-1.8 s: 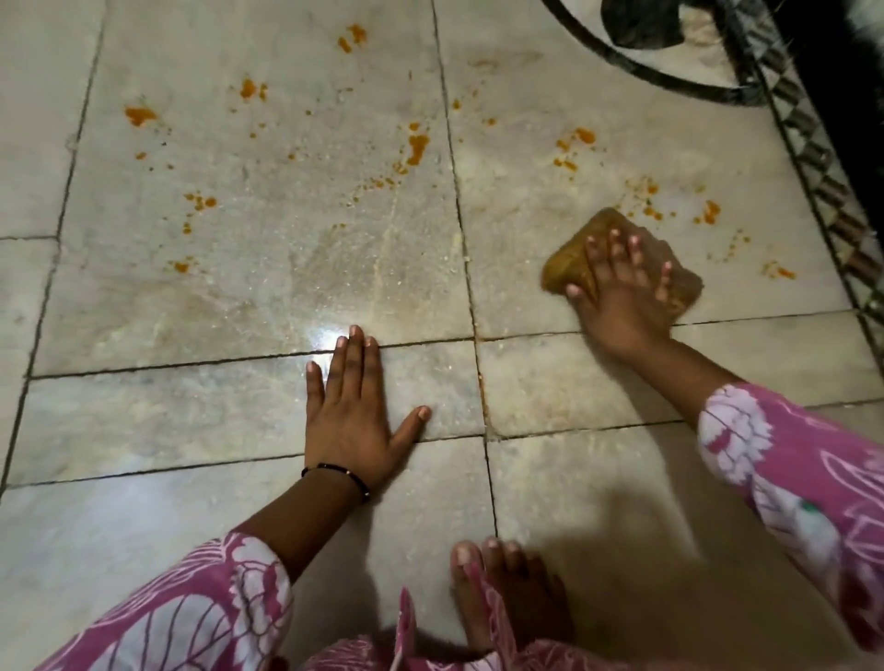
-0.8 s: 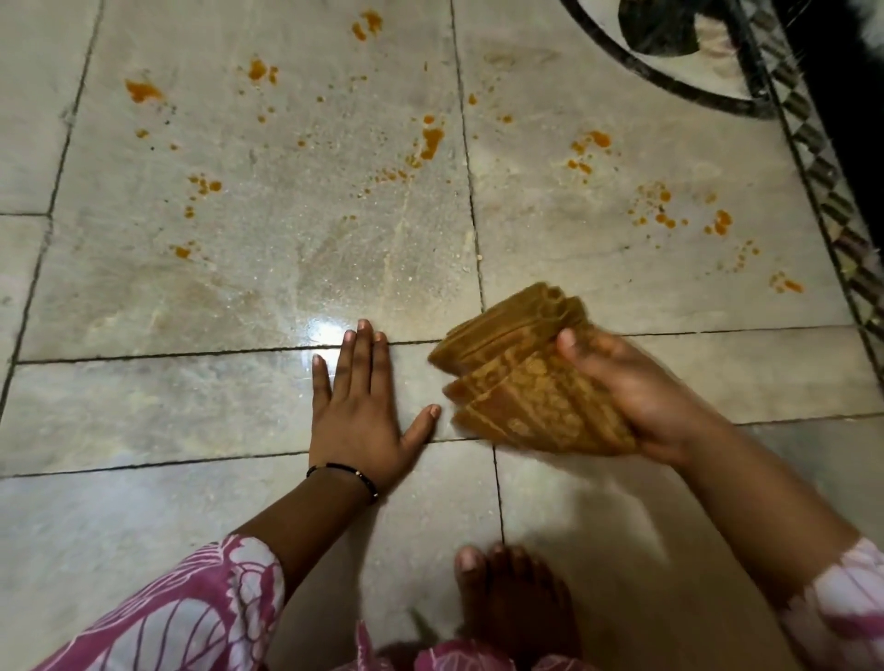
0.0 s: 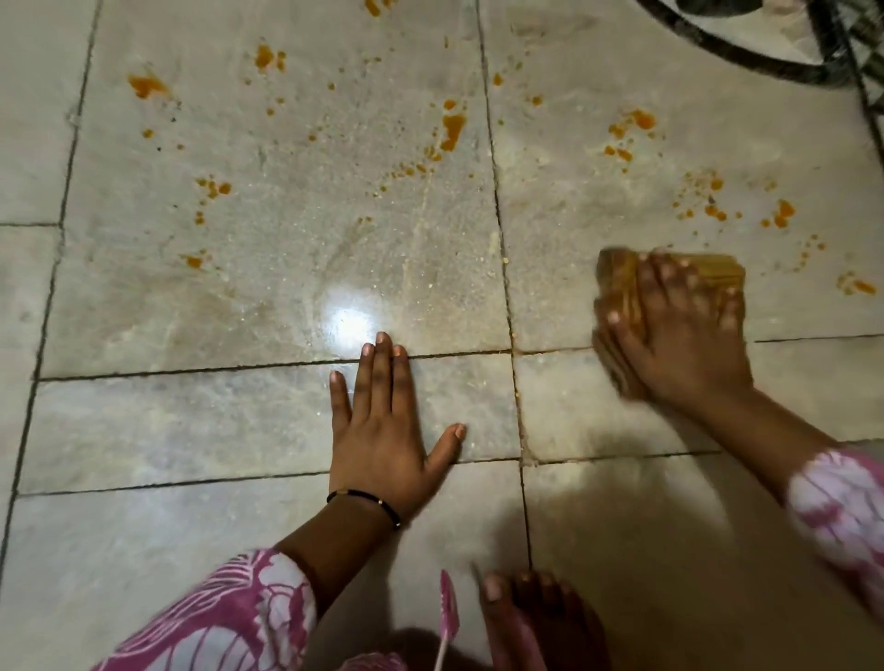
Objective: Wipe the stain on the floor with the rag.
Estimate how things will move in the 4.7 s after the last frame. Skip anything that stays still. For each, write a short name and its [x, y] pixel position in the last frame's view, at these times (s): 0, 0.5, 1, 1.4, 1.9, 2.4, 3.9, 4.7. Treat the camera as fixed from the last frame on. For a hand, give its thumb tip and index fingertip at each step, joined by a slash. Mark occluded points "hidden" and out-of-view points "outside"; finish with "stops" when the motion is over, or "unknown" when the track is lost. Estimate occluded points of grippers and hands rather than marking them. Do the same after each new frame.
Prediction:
folded mustard-brown rag: [668, 318] [656, 342] [573, 369] [533, 277] [613, 261] [670, 373] [851, 274] [675, 214]
left hand: [456, 416]/[395, 347] [456, 416]/[393, 348] [454, 416]/[393, 346] [456, 416]/[395, 347] [456, 416]/[395, 347] [454, 417]/[393, 347] [578, 297]/[543, 234] [578, 296]/[540, 234]
right hand: [613, 311]/[645, 257] [607, 350]/[613, 288] [524, 400]/[518, 328] [471, 301]/[483, 237] [552, 247]/[595, 200] [625, 390]/[610, 329] [833, 225]/[881, 221] [625, 201]/[641, 157]

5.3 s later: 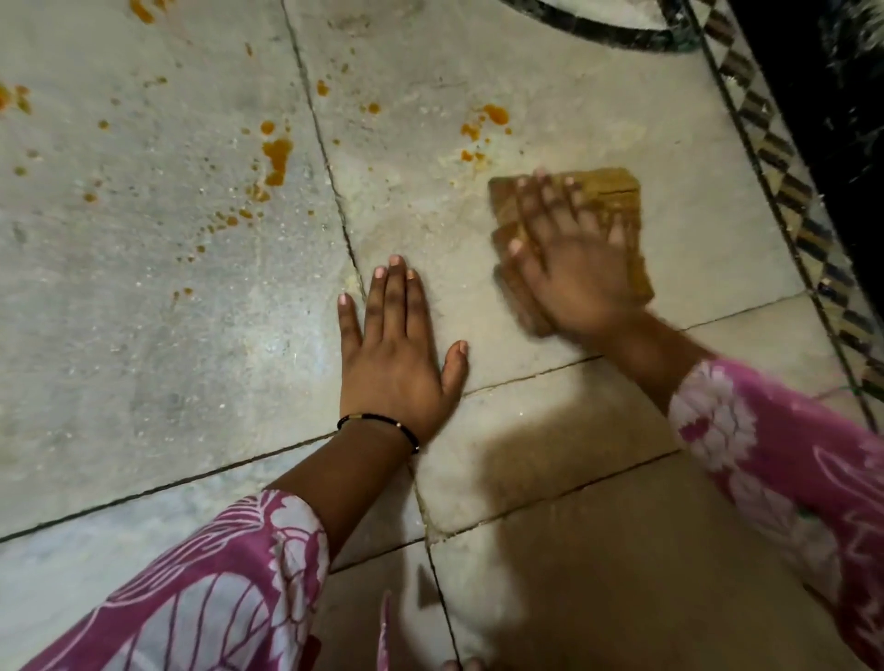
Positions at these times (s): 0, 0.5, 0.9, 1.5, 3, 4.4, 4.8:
folded mustard-brown rag: [570, 249] [684, 258] [666, 358] [621, 316] [483, 144] [471, 174] [605, 176]
left hand: [457, 336]/[406, 271] [459, 337]/[408, 269] [457, 335]/[404, 268] [458, 338]/[407, 272] [469, 333]/[419, 244] [471, 337]/[408, 234] [468, 336]/[412, 237]
right hand: [516, 240]/[526, 184] [625, 223]/[668, 189] [613, 367]/[610, 300] [584, 326]/[565, 267] [437, 159]/[413, 117] [410, 214]/[398, 162] [540, 179]/[545, 121]

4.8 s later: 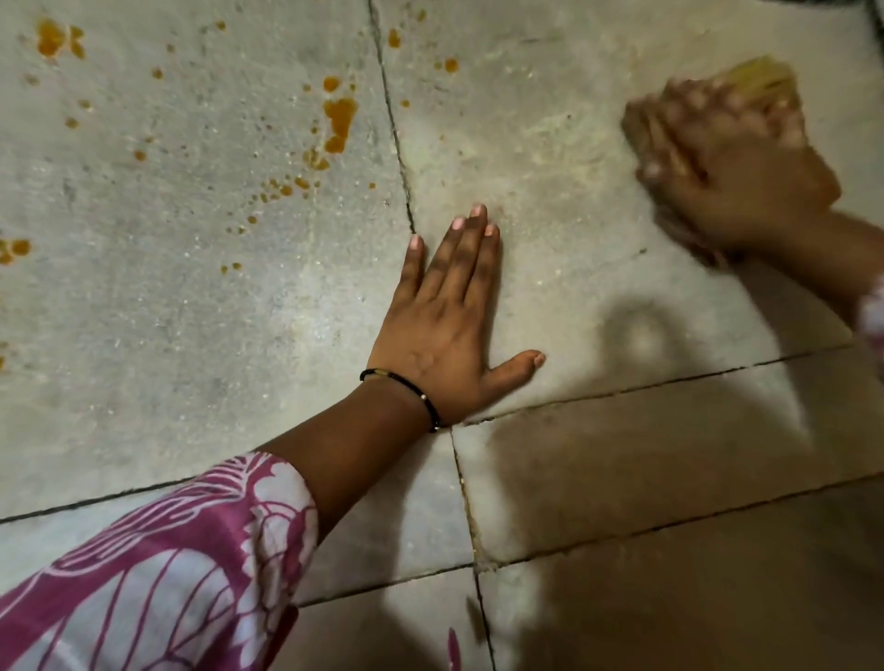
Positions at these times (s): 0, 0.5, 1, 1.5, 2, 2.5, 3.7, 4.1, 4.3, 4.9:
folded mustard-brown rag: [729, 159] [646, 227] [564, 162] [526, 80] [502, 69] [705, 88] [756, 96] [597, 315] [355, 401] [181, 551]
left hand: [542, 342]/[486, 221] [540, 343]/[489, 231] [544, 343]/[495, 233] [542, 341]/[490, 231] [540, 344]/[482, 218] [540, 344]/[493, 233] [538, 347]/[495, 242] [453, 387]/[394, 275] [225, 461]/[186, 311] outside
right hand: [644, 160]/[657, 88] [622, 279]/[595, 206] [515, 209]/[508, 138] [454, 114]/[462, 48] [450, 100]/[435, 50] [629, 81]/[657, 29] [686, 58]/[719, 28] [521, 373]/[520, 287] [358, 506]/[321, 431] [184, 640]/[135, 618]

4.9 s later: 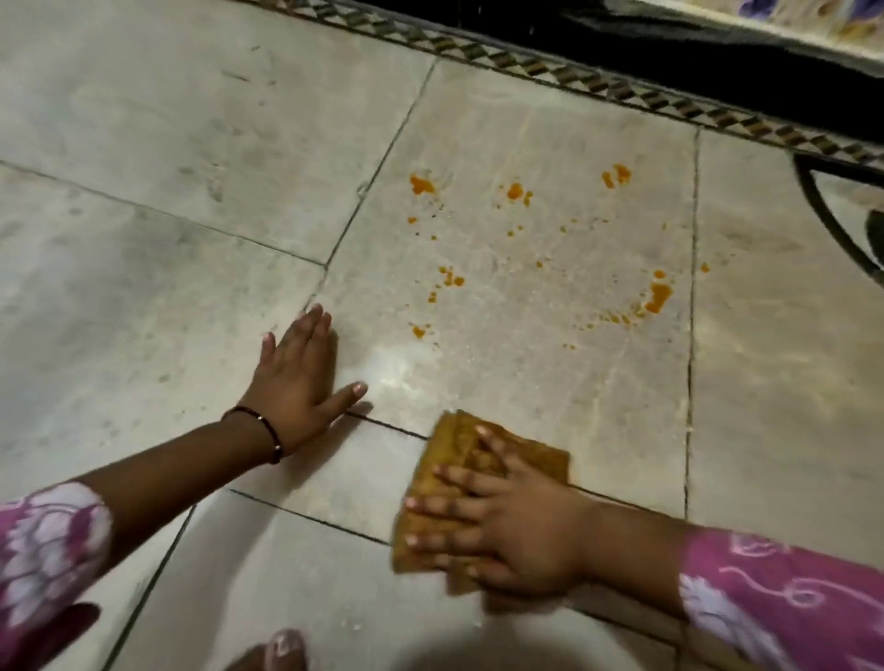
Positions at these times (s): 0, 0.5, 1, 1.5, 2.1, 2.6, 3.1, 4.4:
folded mustard-brown rag: [479, 505] [475, 473] [485, 355] [419, 284] [420, 307] [423, 393] [524, 443] [521, 435]
left hand: [362, 387]/[326, 311] [345, 334]/[327, 289] [340, 347]/[335, 302] [345, 350]/[334, 299] [354, 356]/[346, 316] [354, 356]/[346, 318] [354, 364]/[340, 311] [449, 382]/[475, 319]
right hand: [468, 568]/[423, 535] [421, 482]/[441, 418] [447, 346]/[460, 305] [381, 274]/[380, 240] [380, 300]/[384, 258] [374, 386]/[386, 352] [473, 427]/[499, 382] [468, 433]/[494, 377]

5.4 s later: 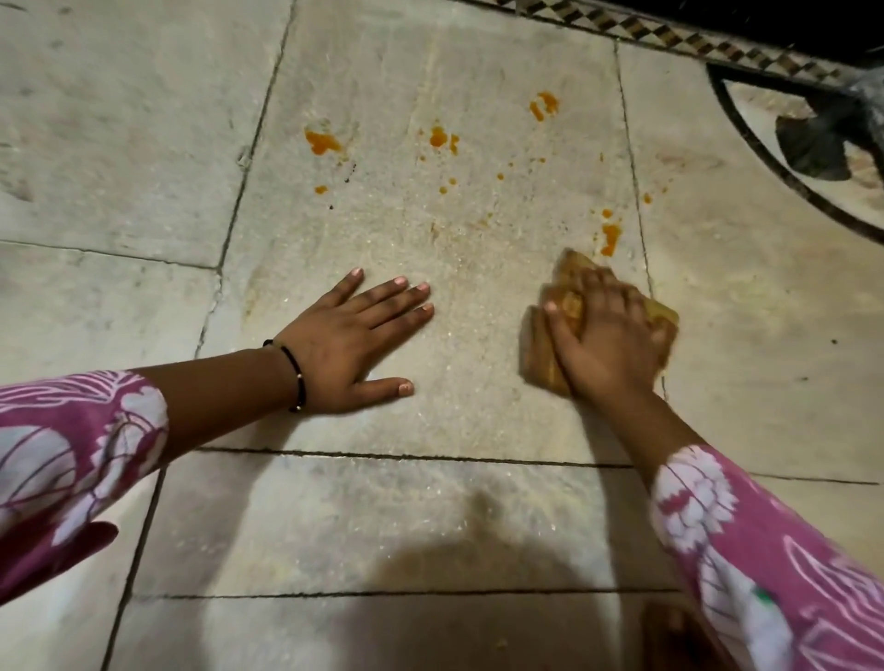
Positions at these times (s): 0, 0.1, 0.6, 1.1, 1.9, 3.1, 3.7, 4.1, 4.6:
folded mustard-brown rag: [595, 327] [536, 316] [574, 315] [590, 385] [370, 276] [611, 255] [658, 207] [727, 253] [694, 304]
left hand: [414, 381]/[427, 302] [415, 380]/[423, 296] [415, 380]/[418, 297] [417, 378]/[411, 292] [283, 335]/[261, 270] [550, 309]/[494, 234] [540, 326]/[490, 264] stops
right hand: [550, 302]/[587, 270] [485, 299]/[522, 256] [523, 293]/[564, 252] [544, 366]/[583, 316] [323, 288]/[323, 218] [572, 278]/[556, 210] [613, 198]/[630, 167] [684, 251]/[677, 208] [660, 324]/[636, 269]

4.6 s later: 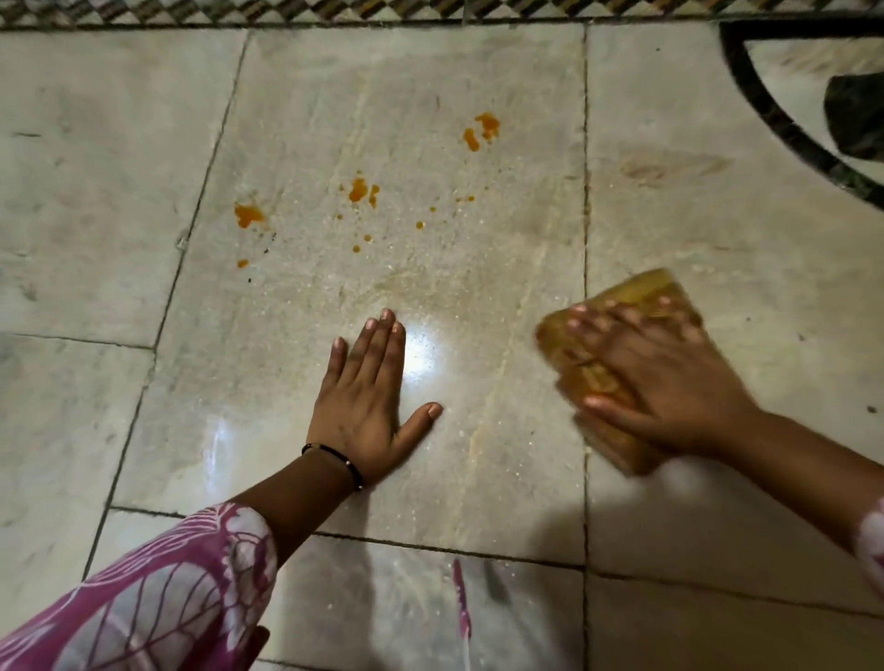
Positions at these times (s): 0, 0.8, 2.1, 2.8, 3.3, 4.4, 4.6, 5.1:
folded mustard-brown rag: [631, 368] [726, 365] [679, 273] [570, 213] [568, 221] [622, 232] [518, 235] [538, 222]
right hand: [579, 395]/[572, 321] [679, 387]/[657, 312] [631, 294]/[630, 232] [518, 240]/[524, 174] [514, 243]/[525, 172] [561, 245]/[580, 181] [458, 253]/[477, 198] [474, 237]/[504, 188]

